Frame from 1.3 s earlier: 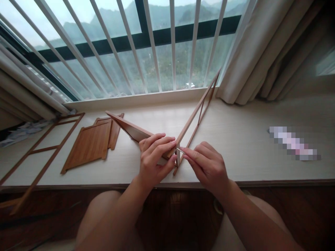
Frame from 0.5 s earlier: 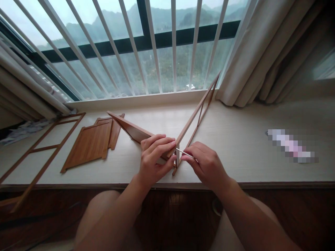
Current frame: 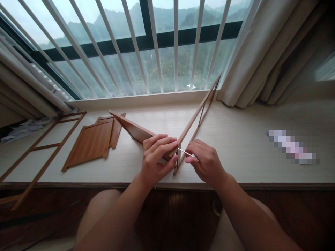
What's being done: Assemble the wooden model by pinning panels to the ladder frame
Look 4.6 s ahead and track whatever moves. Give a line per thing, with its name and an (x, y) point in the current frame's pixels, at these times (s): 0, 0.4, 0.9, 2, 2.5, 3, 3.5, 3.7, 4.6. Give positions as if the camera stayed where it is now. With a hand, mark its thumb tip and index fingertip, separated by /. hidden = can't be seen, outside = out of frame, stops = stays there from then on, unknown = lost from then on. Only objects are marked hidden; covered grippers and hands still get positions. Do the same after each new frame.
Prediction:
right hand: (185, 161)/(189, 159) (188, 156)/(185, 172) (187, 159)/(190, 167) (192, 160)/(188, 154) (189, 161)/(184, 165) (189, 160)/(188, 169) (190, 161)/(187, 161) (190, 160)/(187, 160) (190, 160)/(186, 155)

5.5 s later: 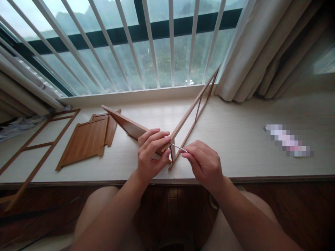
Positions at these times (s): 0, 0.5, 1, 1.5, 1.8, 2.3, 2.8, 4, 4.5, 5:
large wooden panel: (131, 127) (131, 127) (131, 127) (132, 128) (141, 137) stops
silver hex key: (180, 149) (179, 147) (178, 148) (186, 143) (183, 147) hidden hidden hidden hidden hidden
left hand: (168, 152)/(169, 140) (168, 151)/(168, 140) (168, 151)/(169, 140) (168, 162)/(158, 139) (162, 159)/(160, 163) (166, 163)/(167, 163) (160, 170)/(157, 174) outside outside outside
right hand: (185, 157)/(182, 154) (185, 156)/(185, 158) (185, 157)/(184, 158) (194, 145)/(191, 154) (186, 142)/(182, 149) (176, 151)/(177, 158) (187, 149)/(190, 156) unknown

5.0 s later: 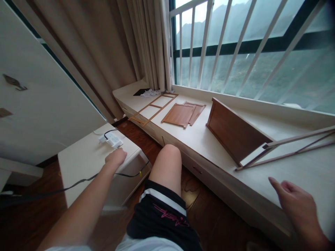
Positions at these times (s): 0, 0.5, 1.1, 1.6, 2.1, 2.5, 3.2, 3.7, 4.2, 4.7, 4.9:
large wooden panel: (233, 132) (233, 132) (233, 132) (233, 132) (235, 125) (234, 123) stops
wooden ladder frame: (293, 146) (293, 146) (293, 146) (293, 146) (312, 141) (311, 140) (306, 142) (307, 143) (306, 142) stops
silver hex key: hidden (244, 179) (252, 180) (255, 180) (258, 180) (257, 181) (252, 175) (252, 175) (249, 172) stops
small dark screw: hidden (210, 168) (243, 174) (246, 170) (246, 169) (244, 170) (244, 168) stops
left hand: (128, 153)/(122, 154) (210, 163)/(206, 167) (252, 173)/(244, 179) (250, 168)/(242, 177) (249, 161)/(231, 163) (247, 161)/(230, 160) (246, 161)/(229, 161) stops
right hand: (269, 181)/(286, 198) (240, 177)/(242, 177) (246, 177)/(246, 175) (250, 173)/(246, 173) (249, 174)/(246, 173) (248, 174)/(245, 173) (246, 171)/(246, 171) (247, 171)/(245, 171) (246, 170)/(245, 170) stops

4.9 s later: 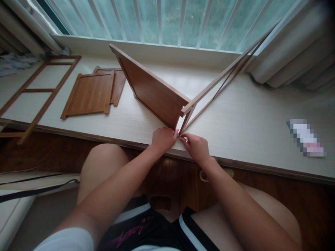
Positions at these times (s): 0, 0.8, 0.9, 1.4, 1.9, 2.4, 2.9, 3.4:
large wooden panel: (155, 90) (150, 103) (149, 105) (142, 113) (139, 114) stops
wooden ladder frame: (217, 89) (218, 95) (218, 98) (217, 103) (218, 102) (218, 103) (218, 103) (215, 104)
silver hex key: (186, 140) (186, 152) (185, 153) hidden hidden hidden hidden hidden
small dark screw: (181, 137) (179, 147) (179, 148) (178, 153) hidden hidden hidden hidden
left hand: (179, 131)/(170, 136) (178, 143)/(171, 146) (178, 145)/(171, 148) (175, 150)/(174, 161) (173, 151)/(176, 154) stops
right hand: (181, 139)/(183, 139) (181, 150)/(181, 149) (181, 152)/(181, 150) (179, 156)/(178, 157) (180, 153)/(177, 158) (180, 154)/(178, 161) (177, 158)/(178, 157) (177, 158)/(180, 155)

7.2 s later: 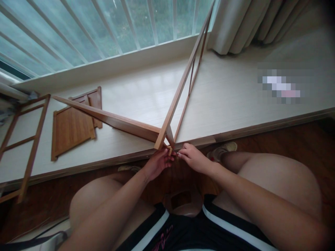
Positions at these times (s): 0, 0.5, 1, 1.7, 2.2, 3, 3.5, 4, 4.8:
large wooden panel: (123, 123) (125, 124) (125, 125) (126, 126) (127, 126) stops
wooden ladder frame: (185, 82) (191, 86) (196, 86) (195, 89) (196, 89) (197, 91) (196, 92) (195, 94) (194, 98)
right hand: (178, 155)/(180, 159) (185, 153)/(179, 151) (184, 152)/(178, 149) (185, 154)/(180, 150) (185, 155)/(179, 151) (184, 151)/(184, 158) (183, 151)/(184, 159) (184, 153)/(186, 160) (185, 153)/(184, 153)

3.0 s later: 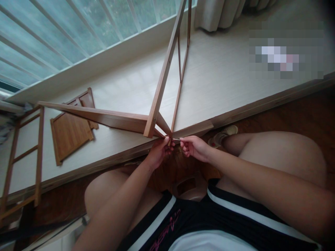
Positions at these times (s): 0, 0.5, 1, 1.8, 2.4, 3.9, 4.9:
wooden ladder frame: (174, 68) (173, 69) (173, 72) (173, 76) (173, 88) (170, 143) (170, 144)

